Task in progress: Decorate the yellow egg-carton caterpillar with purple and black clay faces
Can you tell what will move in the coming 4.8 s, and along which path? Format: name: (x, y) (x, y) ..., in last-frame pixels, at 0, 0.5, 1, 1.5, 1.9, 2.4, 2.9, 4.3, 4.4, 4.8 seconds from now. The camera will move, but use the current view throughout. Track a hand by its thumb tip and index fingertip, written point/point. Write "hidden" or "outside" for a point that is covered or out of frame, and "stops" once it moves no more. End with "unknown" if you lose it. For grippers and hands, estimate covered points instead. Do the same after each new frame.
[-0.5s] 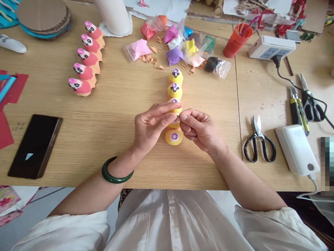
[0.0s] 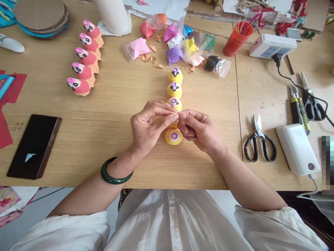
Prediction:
left hand: (178, 116)/(176, 117) (183, 121)/(181, 114) (179, 116)/(180, 116) (180, 117)/(178, 116) (177, 113)/(178, 109) (176, 111)/(177, 110) (178, 114)/(181, 113) (181, 114)/(179, 116) (179, 114)/(177, 116) (177, 110)/(175, 112)
right hand: (178, 111)/(180, 124) (179, 112)/(180, 122) (180, 109)/(183, 123) (179, 112)/(180, 122) (182, 107)/(183, 116) (184, 105)/(180, 110) (181, 108)/(182, 115) (182, 116)/(177, 118) (181, 116)/(177, 117) (176, 111)/(178, 118)

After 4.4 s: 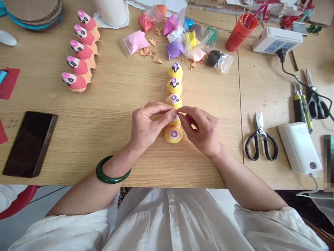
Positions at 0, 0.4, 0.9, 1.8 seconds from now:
right hand: (182, 114)/(177, 115) (176, 108)/(178, 115) stops

